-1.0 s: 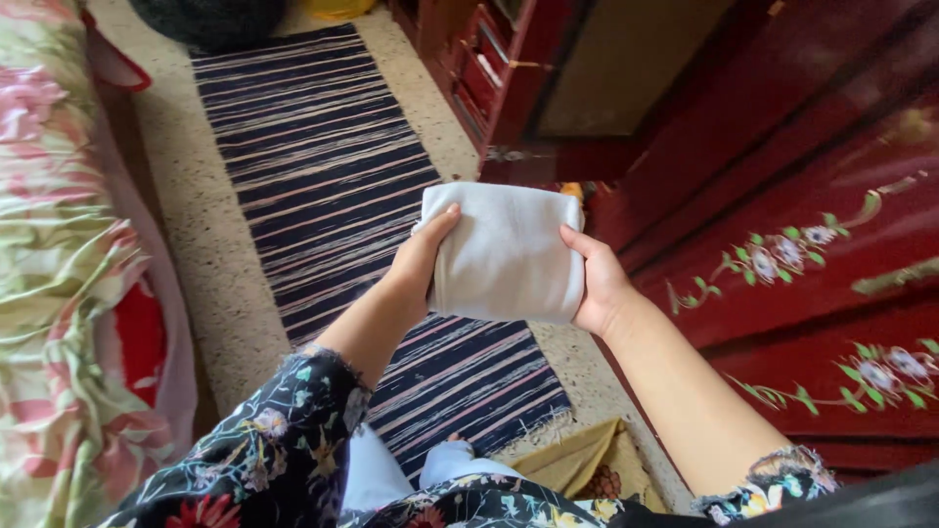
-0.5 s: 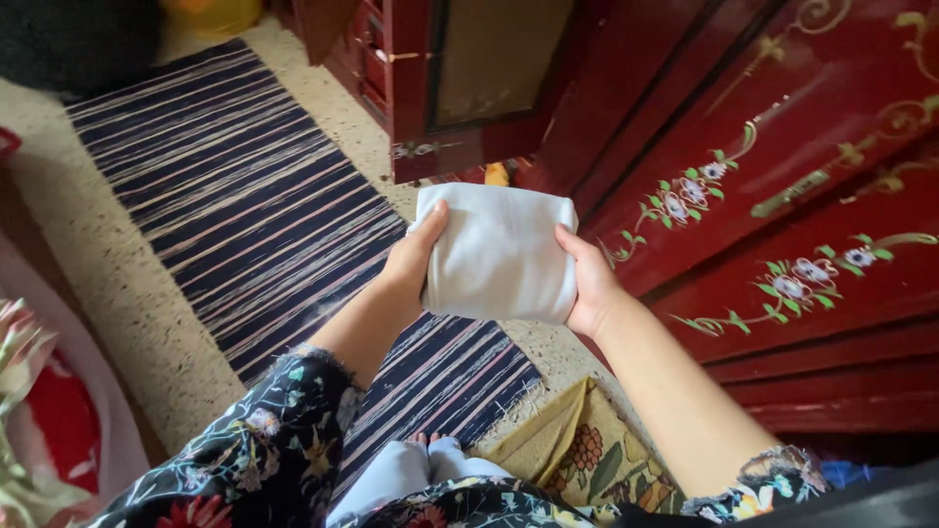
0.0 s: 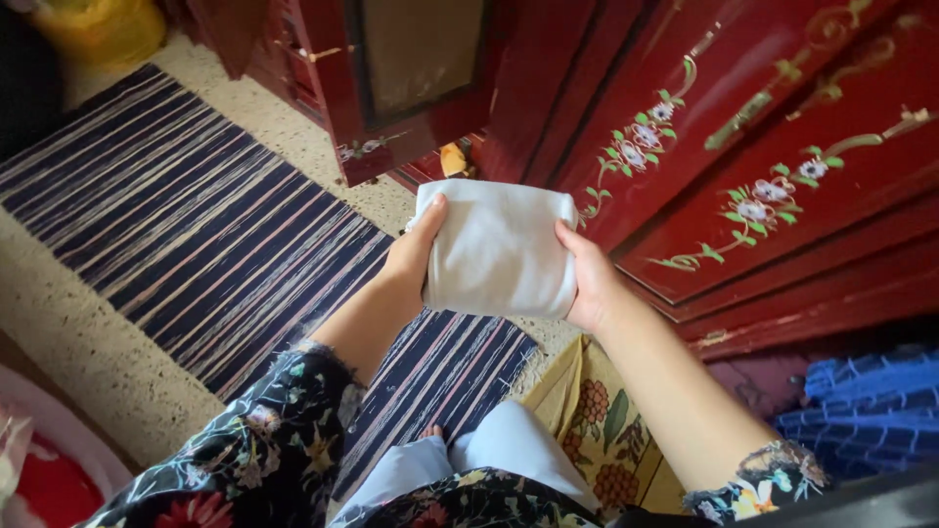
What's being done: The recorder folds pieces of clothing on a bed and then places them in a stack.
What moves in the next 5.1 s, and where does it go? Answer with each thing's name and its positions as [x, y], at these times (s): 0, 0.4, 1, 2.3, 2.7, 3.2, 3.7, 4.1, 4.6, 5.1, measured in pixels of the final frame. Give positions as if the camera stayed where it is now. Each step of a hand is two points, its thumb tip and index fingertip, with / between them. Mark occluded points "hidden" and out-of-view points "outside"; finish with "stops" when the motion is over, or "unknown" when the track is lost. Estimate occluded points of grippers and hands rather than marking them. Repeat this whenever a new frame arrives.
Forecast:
folded white garment: [497, 248] [568, 256] [765, 296] outside outside outside outside outside outside outside
left hand: [440, 199]/[460, 221] [523, 198]/[538, 221] [733, 232]/[724, 255] outside outside outside outside outside outside outside
right hand: [558, 223]/[525, 229] [632, 242]/[595, 243] [838, 295]/[784, 290] outside outside outside outside outside outside outside

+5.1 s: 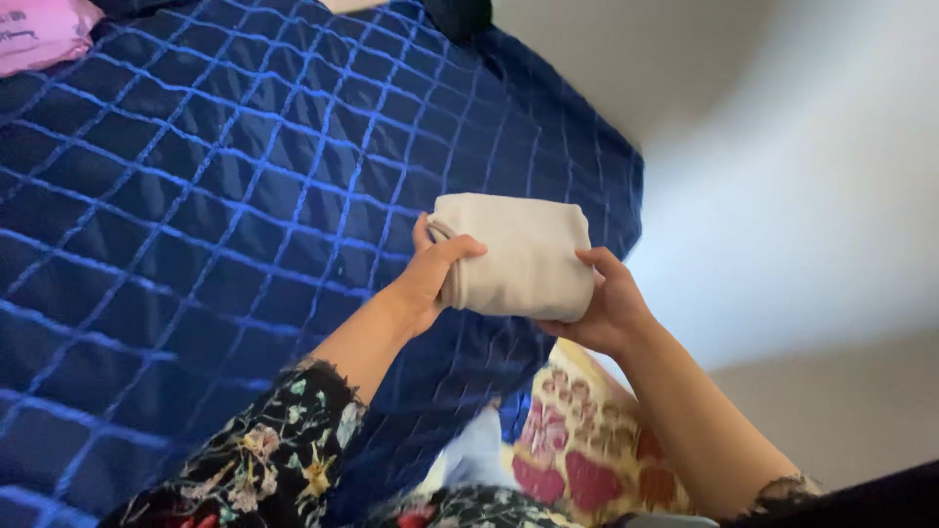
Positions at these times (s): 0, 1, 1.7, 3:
folded white garment: [514, 255] [539, 106] [483, 62] [496, 70]
left hand: [479, 248]/[425, 220] [527, 112]/[473, 96] [479, 77]/[423, 67] [471, 106]/[427, 110]
right hand: [581, 252]/[544, 257] [586, 99]/[566, 105] [525, 61]/[512, 62] [553, 91]/[549, 92]

